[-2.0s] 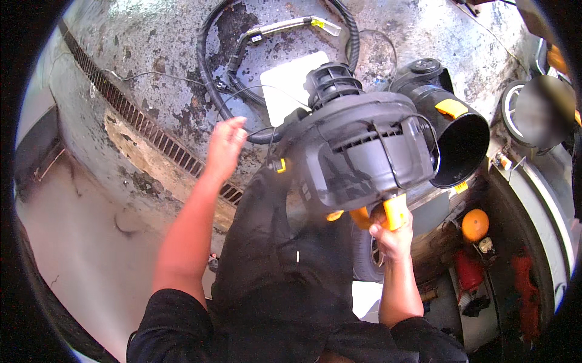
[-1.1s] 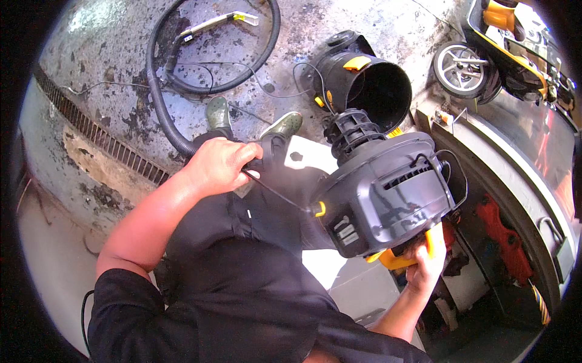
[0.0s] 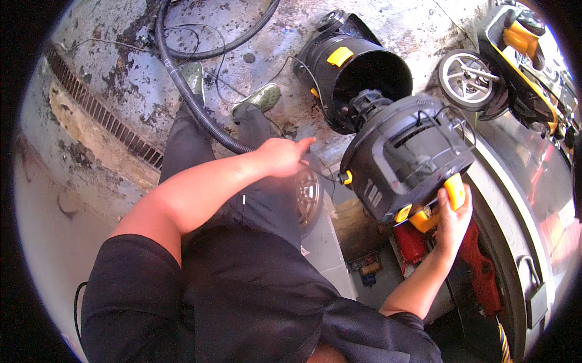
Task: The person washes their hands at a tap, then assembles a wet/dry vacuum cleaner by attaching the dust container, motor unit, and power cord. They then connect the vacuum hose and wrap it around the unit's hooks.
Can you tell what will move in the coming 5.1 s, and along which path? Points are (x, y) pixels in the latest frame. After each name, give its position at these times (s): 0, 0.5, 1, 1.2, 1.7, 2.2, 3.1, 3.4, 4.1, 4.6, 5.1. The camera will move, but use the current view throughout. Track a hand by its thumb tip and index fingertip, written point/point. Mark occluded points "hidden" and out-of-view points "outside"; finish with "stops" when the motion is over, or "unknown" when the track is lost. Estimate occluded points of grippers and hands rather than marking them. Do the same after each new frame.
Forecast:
black vacuum motor head with yellow handle: (406, 157) (382, 228) (373, 232) (381, 228) (418, 167) (424, 150) (377, 99) (377, 97) (411, 116) (384, 125) (371, 119)
black ribbed vacuum hose with nozzle: (171, 68) (193, 48) (190, 44) (204, 36) (204, 36) (189, 69) (158, 74) (161, 68) (387, 197) stops
left hand: (306, 168)/(312, 141) (295, 220)/(312, 199) (292, 163)/(293, 150) (303, 148)/(316, 130) (317, 98)/(320, 97) (278, 187)/(280, 167) (248, 173)/(245, 156) (244, 168)/(242, 149) (369, 119)/(403, 121) (378, 122)/(389, 125) (363, 112)/(373, 116)
right hand: (440, 190)/(449, 185) (403, 251)/(411, 247) (385, 265)/(395, 260) (391, 261)/(403, 257) (431, 204)/(441, 199) (451, 183)/(460, 173) (392, 120)/(400, 110) (388, 115)/(400, 107) (407, 131)/(427, 133) (334, 136)/(338, 134) (327, 130)/(342, 115)

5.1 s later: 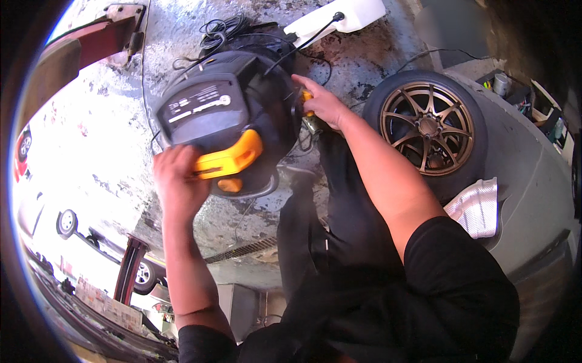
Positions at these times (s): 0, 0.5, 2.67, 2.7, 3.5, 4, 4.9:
black vacuum motor head with yellow handle: (227, 116) (211, 119) (195, 83) (203, 71) (212, 59) (169, 59) (161, 72)
black vacuum canister with yellow latches: (273, 62) (273, 62) (215, 102) (222, 92) (218, 99) (211, 92) (227, 74)
black ribbed vacuum hose with nozzle: (259, 192) (259, 192) (259, 192) (259, 192) (259, 192) (175, 219) (177, 233)
left hand: (199, 168)/(197, 160) (186, 160)/(187, 153) (159, 83)/(163, 73) (167, 69)/(176, 59) (241, 82)/(246, 71) (216, 102)/(195, 98) (196, 96)/(202, 90)
right hand: (302, 108)/(293, 77) (301, 109)/(289, 81) (143, 74)/(163, 38) (150, 56)/(173, 22) (136, 41)/(167, 5) (107, 48)/(122, 15) (114, 62)/(119, 35)

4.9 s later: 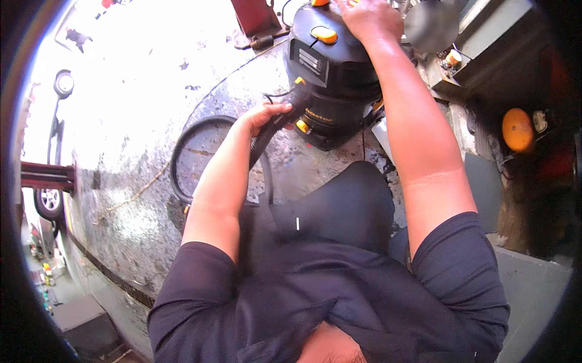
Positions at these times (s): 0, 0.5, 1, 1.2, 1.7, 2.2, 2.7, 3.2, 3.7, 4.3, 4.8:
black ribbed vacuum hose with nozzle: (207, 121) (213, 118) (199, 119) (201, 124) (215, 123) (218, 120) (220, 121) (223, 121) (225, 118) (219, 121) (210, 124)
left hand: (292, 107)/(292, 113) (289, 116)/(266, 97) (292, 118)/(286, 102) (295, 119)/(293, 112) (291, 112)/(292, 113) (296, 114)/(293, 109) (300, 118)/(295, 116) (299, 117)/(298, 116) (303, 121)/(302, 121) (300, 119)/(301, 122) (306, 124)/(305, 123)

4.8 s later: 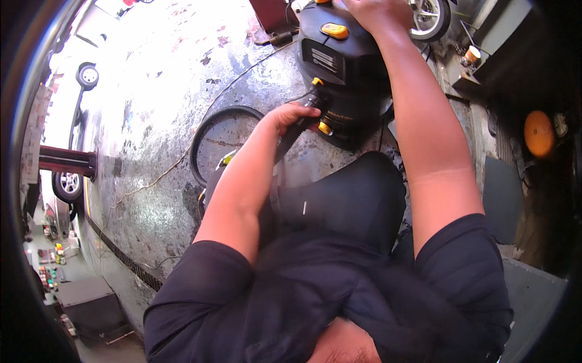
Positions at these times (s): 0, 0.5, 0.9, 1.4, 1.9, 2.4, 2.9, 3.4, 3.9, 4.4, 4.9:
black vacuum motor head with yellow handle: (346, 47) (344, 45) (349, 48) (340, 45) (356, 48) (368, 47) (305, 45) (301, 34) (301, 53) (309, 49) (294, 37)
black vacuum canister with yellow latches: (353, 118) (353, 118) (353, 118) (353, 118) (333, 107) (327, 98) (307, 105) (319, 85) (323, 89) (333, 83) (333, 83)
black ribbed vacuum hose with nozzle: (227, 111) (221, 112) (227, 111) (221, 113) (206, 105) stops
white plastic tank: (396, 135) (396, 135) (396, 135) (396, 135) (396, 135) (396, 135) (396, 135) (396, 135) (396, 135) (389, 111) (416, 142)
coiled black power cord: hidden hidden hidden hidden hidden hidden hidden (386, 63) (358, 76) stops
left hand: (319, 114)/(320, 114) (326, 114)/(327, 112) (327, 108)/(322, 108) (320, 120)/(304, 105) (310, 170)/(313, 138) (220, 172)/(216, 171) (252, 86)/(240, 63) (281, 15)/outside (283, 14)/(284, 3) (292, 14)/(291, 4) (274, 17)/(271, 3)
right hand: outside outside outside outside outside outside outside (339, 103)/(354, 79) (350, 87)/(352, 87) (371, 122)/(387, 109) (416, 143)/(412, 137)

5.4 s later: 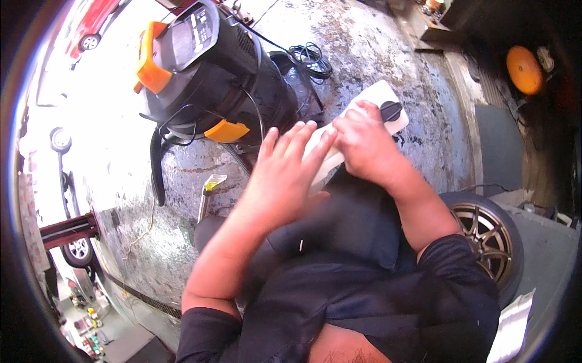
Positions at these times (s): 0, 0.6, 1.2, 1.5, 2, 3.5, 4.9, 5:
black vacuum motor head with yellow handle: (195, 62) (195, 62) (195, 62) (195, 62) (195, 62) (193, 71) (172, 98) (168, 98)
white plastic tank: (350, 132) (291, 165) (263, 188) (254, 192) (278, 116) (291, 90) (280, 131) (280, 131)
coiled black power cord: (310, 62) (310, 62) (308, 55) (306, 66) (426, 74) (320, 76) outside outside
left hand: (319, 186)/(325, 129) (268, 209)/(256, 185) (249, 229)/(226, 202) (247, 231)/(223, 203) (294, 155)/(255, 136) (165, 59)/(149, 42) (150, 115)/(131, 94) (151, 111)/(132, 91)
right hand: (342, 142)/(335, 140) (314, 108)/(307, 105) (307, 69)/(322, 52) (319, 73)/(325, 67) (436, 57)/(439, 62) (278, 60)/(288, 42) outside outside

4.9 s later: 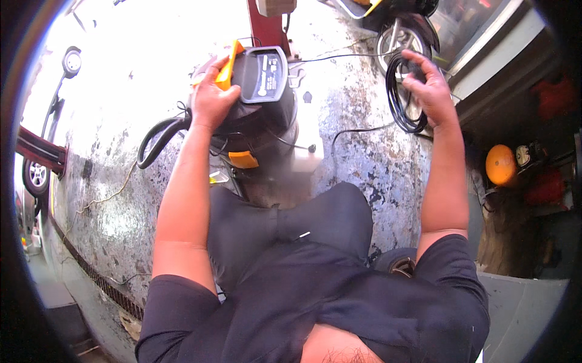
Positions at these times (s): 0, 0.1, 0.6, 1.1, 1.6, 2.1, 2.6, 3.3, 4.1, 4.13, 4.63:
coiled black power cord: (407, 93) (412, 72) (394, 86) (430, 169) (432, 130) (462, 110) (430, 126) (378, 146) (391, 152) (390, 151) (500, 117)
left hand: (233, 87)/(225, 60) (237, 85)/(228, 58) (240, 78)/(222, 50) (367, 107)/(374, 81) (348, 130)/(346, 95) (289, 196)/(292, 199) (325, 182)/(320, 179) (371, 119)/(359, 120) (390, 188)/(396, 176) (389, 200)/(395, 186) (247, 174)/(247, 183)
right hand: (402, 79)/(401, 55) (419, 54)/(416, 30) (416, 55)/(412, 19) (490, 175)/(481, 96) (472, 95)/(473, 75) (506, 91)/(507, 74) (447, 92)/(437, 79) (381, 120)/(375, 120) (424, 107)/(411, 96) (419, 112)/(413, 97) (542, 90)/(526, 65)

